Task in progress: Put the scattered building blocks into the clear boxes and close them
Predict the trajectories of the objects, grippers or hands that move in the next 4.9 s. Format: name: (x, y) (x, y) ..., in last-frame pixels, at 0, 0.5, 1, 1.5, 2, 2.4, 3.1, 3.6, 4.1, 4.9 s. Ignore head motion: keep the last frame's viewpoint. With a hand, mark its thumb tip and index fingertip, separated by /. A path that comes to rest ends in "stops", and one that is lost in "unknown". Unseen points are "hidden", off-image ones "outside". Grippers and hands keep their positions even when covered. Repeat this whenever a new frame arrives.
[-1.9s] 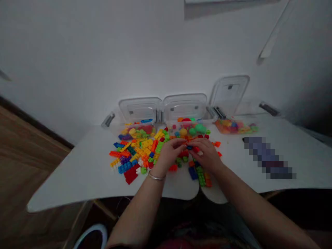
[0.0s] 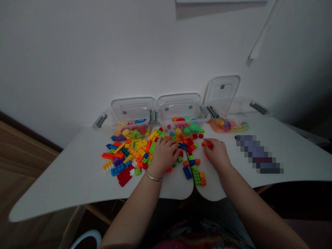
small orange block: (209, 145) (211, 142) (231, 122) (249, 102) hidden hidden hidden hidden hidden hidden
long orange block: (211, 153) (211, 153) (211, 153) (211, 153) (211, 153) (211, 153) (211, 145) (230, 129) (248, 98) (228, 116)
right hand: (206, 145)/(203, 141) (205, 142)/(204, 138) (227, 123)/(230, 121) (239, 102)/(242, 102) (231, 108)/(231, 106) (208, 152)/(205, 147) (207, 147)/(207, 140) (224, 131)/(229, 127) (243, 99)/(254, 94) (217, 124)/(211, 123)

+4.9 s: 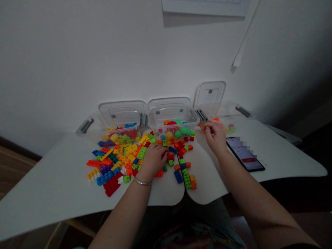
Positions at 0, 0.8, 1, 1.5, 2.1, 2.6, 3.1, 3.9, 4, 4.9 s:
small lime green block: (193, 134) (194, 138) (194, 139) (209, 125) (217, 109) hidden hidden hidden hidden hidden
small dark red block: (191, 139) (191, 139) (191, 139) (191, 139) (191, 139) (191, 139) (190, 141) (200, 135) (205, 126) (217, 113)
right hand: (206, 128)/(201, 127) (195, 142)/(192, 138) (195, 144)/(191, 137) (207, 130)/(210, 123) (215, 111)/(217, 108) (202, 125)/(198, 124) (192, 144)/(186, 141) (197, 135)/(196, 134) (203, 128)/(204, 128) (214, 114)/(215, 111)

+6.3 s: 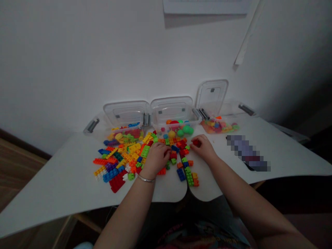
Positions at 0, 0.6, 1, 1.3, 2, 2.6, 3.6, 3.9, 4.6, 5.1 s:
small red block: (196, 142) (204, 134) (231, 101) (221, 109) hidden hidden hidden hidden hidden hidden
small orange square block: (192, 146) (192, 146) (192, 146) (192, 146) (192, 146) (194, 141) (227, 102) (226, 100) hidden hidden
right hand: (191, 145)/(192, 143) (201, 136)/(202, 134) (229, 103)/(233, 100) (220, 110)/(221, 109) (197, 135)/(193, 132) (194, 144)/(191, 140) (223, 105)/(230, 100) (222, 103)/(229, 99) (218, 109)/(218, 105) (191, 144)/(183, 140)

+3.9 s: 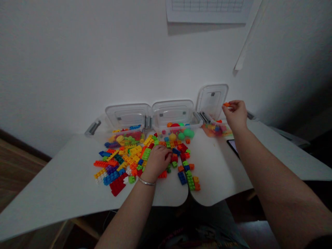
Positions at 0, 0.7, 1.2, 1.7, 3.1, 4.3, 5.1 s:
small orange square block: (188, 141) (188, 141) (191, 142) (195, 143) (220, 110) hidden hidden
dark blue block: (182, 178) (182, 178) (182, 178) (182, 178) (182, 178) (182, 178) (185, 167)
bunch of green, orange and blue blocks: (191, 180) (191, 180) (191, 180) (191, 180) (191, 180) (191, 180) (193, 163)
right hand: (223, 107)/(229, 103) (218, 113)/(218, 109) (192, 147)/(184, 143) (195, 146)/(189, 141) (218, 112)/(221, 105) (185, 153)/(181, 149) (181, 169)/(178, 165)

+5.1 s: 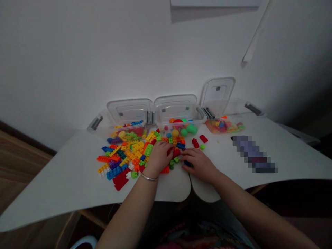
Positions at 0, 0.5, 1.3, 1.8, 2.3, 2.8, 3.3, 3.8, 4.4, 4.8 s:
dark blue block: (187, 163) (193, 148) (192, 147) (193, 145) (227, 120) (225, 107) hidden hidden hidden hidden
wide red block: (204, 139) (204, 139) (204, 139) (204, 139) (204, 139) (204, 139) (204, 139) (203, 140) (208, 134) (230, 114)
bunch of green, orange and blue blocks: (196, 160) (197, 150) hidden hidden (200, 149) stops
right hand: (183, 165)/(180, 161) (191, 152)/(191, 145) (192, 150)/(190, 145) (192, 148)/(191, 141) (222, 124)/(229, 116) (223, 110)/(228, 107) (217, 117)/(218, 112) (200, 141)/(196, 138) (204, 136)/(204, 132) (224, 117)/(231, 110)

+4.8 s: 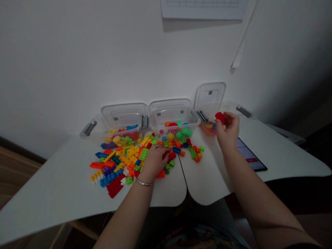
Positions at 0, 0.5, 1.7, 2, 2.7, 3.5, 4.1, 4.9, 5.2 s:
wide red block: (221, 118) (215, 113) hidden hidden hidden hidden hidden hidden hidden
small lime green block: (202, 149) (202, 149) (202, 149) (199, 147) (202, 148) (218, 112) hidden hidden hidden
right hand: (217, 120)/(223, 114) (215, 115)/(219, 110) (201, 144)/(198, 143) (199, 146)/(196, 145) (199, 150)/(197, 145) (217, 112)/(216, 111) (206, 126)/(203, 124) (194, 150)/(198, 145) (194, 151)/(195, 145)

